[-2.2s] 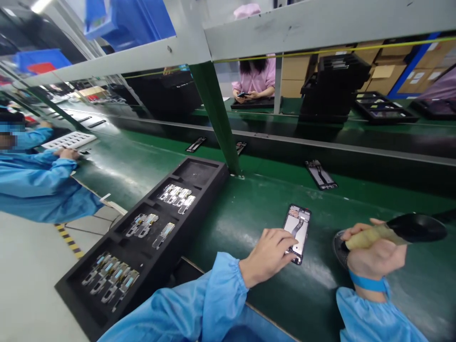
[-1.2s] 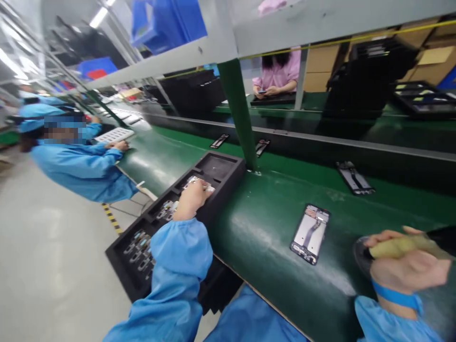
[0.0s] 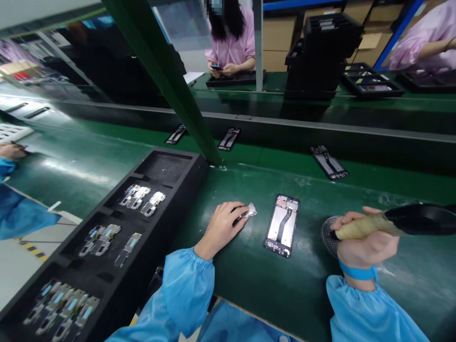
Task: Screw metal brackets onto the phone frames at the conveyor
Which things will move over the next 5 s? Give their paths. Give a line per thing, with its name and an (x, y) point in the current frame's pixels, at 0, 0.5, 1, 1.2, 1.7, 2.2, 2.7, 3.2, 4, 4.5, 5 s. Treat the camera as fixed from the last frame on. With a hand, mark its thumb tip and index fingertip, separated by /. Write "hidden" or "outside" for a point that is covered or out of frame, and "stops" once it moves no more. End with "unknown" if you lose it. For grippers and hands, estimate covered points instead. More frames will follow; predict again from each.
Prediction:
black phone frame with silver interior: (282, 225) (282, 225) (284, 222) (282, 220) (244, 186) (230, 182) (228, 184) stops
black phone frame with silver interior: (229, 139) (229, 139) (229, 139) (229, 139) (229, 139) (229, 139) (247, 140) (284, 219) (289, 243) (291, 244) (292, 246)
black and yellow electric screwdriver: (388, 222) (383, 225) (377, 222) (381, 222) (380, 223) (375, 222) (374, 221) (377, 221) (385, 223) stops
left hand: (245, 216)/(249, 210) (264, 233)/(269, 224) (304, 257)/(294, 227) (297, 250)/(295, 229) (240, 204)/(252, 194) (231, 192)/(239, 181) (250, 151)/(243, 145) (277, 238)/(276, 221) (295, 230)/(300, 220) stops
right hand: (389, 230)/(364, 211) (376, 226)/(361, 212) (375, 224)/(361, 211) (385, 229)/(362, 211) (380, 227)/(362, 211) (370, 223)/(359, 211) (367, 225)/(356, 212) (382, 230)/(362, 211) (388, 233)/(361, 212) stops

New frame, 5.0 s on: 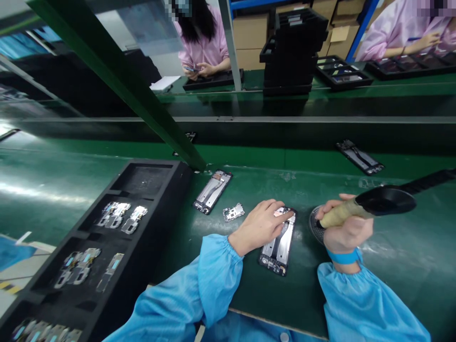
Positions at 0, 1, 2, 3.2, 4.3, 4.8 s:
black phone frame with silver interior: (278, 242) (275, 245) (278, 247) (281, 264) (276, 263) (278, 262)
silver metal bracket: (233, 212) (233, 212) (287, 214) (291, 227) (294, 231) (294, 230)
black and yellow electric screwdriver: (358, 206) (360, 206) (357, 205) (359, 206) (344, 202) (388, 207)
left hand: (282, 223)/(292, 214) (277, 215)/(283, 209) (276, 213)/(284, 208) (288, 231)/(290, 225) (291, 238)/(292, 230) (290, 237)/(292, 231)
right hand: (363, 217)/(340, 199) (364, 217)/(341, 198) (360, 215)/(341, 198) (363, 215)/(341, 200) (343, 212)/(324, 195) (385, 219)/(353, 198)

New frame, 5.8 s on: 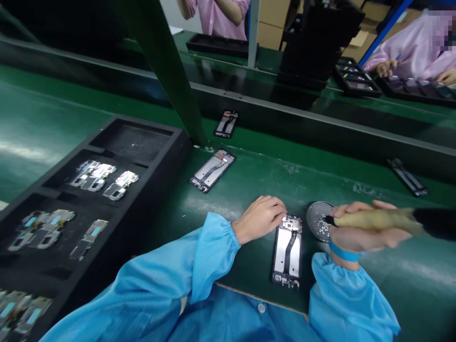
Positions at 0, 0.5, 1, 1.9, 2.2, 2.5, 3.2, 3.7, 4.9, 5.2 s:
black phone frame with silver interior: (287, 251) (279, 251) (283, 249) (285, 251) (277, 251) (277, 251) (293, 232) (306, 150) (324, 147) (324, 147)
black phone frame with silver interior: (226, 123) (226, 123) (226, 123) (226, 123) (226, 123) (226, 123) (226, 123) (226, 123) (297, 238) (285, 227)
silver metal bracket: (291, 223) (279, 223) (286, 222) (287, 224) (277, 223) (274, 223) (295, 208) (317, 139) (325, 135) (325, 135)
black and yellow electric screwdriver: (410, 220) (339, 208) (353, 209) (399, 218) (343, 221) (339, 220) (392, 200) (380, 202) (373, 201) (374, 202)
left hand: (284, 213)/(285, 216) (286, 215)/(286, 215) (284, 213)/(285, 216) (283, 214)/(285, 217) (286, 214)/(285, 216) (286, 215)/(285, 217) (283, 269)/(285, 249) (287, 173)/(293, 162) (274, 218)/(274, 207) (270, 202)/(272, 194)
right hand: (403, 230)/(368, 201) (339, 222)/(316, 198) (353, 220)/(329, 198) (402, 233)/(365, 202) (346, 235)/(318, 208) (339, 230)/(313, 207) (388, 204)/(373, 197) (380, 205)/(366, 199) (375, 208)/(363, 204) (373, 206)/(363, 201)

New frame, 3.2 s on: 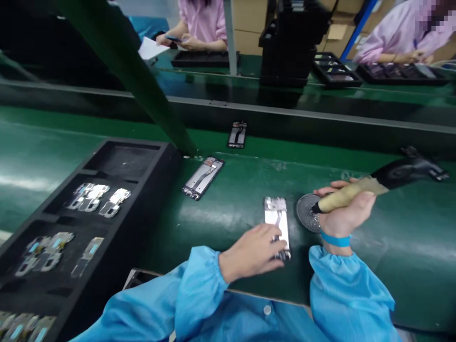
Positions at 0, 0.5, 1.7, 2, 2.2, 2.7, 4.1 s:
black phone frame with silver interior: (276, 228) (286, 148) (297, 143) stops
black phone frame with silver interior: (237, 135) (237, 135) (264, 216) stops
silver metal bracket: (275, 204) (290, 136) (297, 132) stops
black and yellow electric screwdriver: (370, 184) (361, 188) (353, 188) stops
left hand: (282, 266)/(281, 246) (277, 172)/(281, 161) (268, 218)/(266, 206) (263, 202)/(264, 194) (262, 203)/(266, 195) (261, 193)/(265, 188) (262, 187)/(264, 189)
right hand: (366, 189)/(355, 184) (360, 191)/(349, 187) (353, 194)/(347, 192) (352, 193)/(346, 189) stops

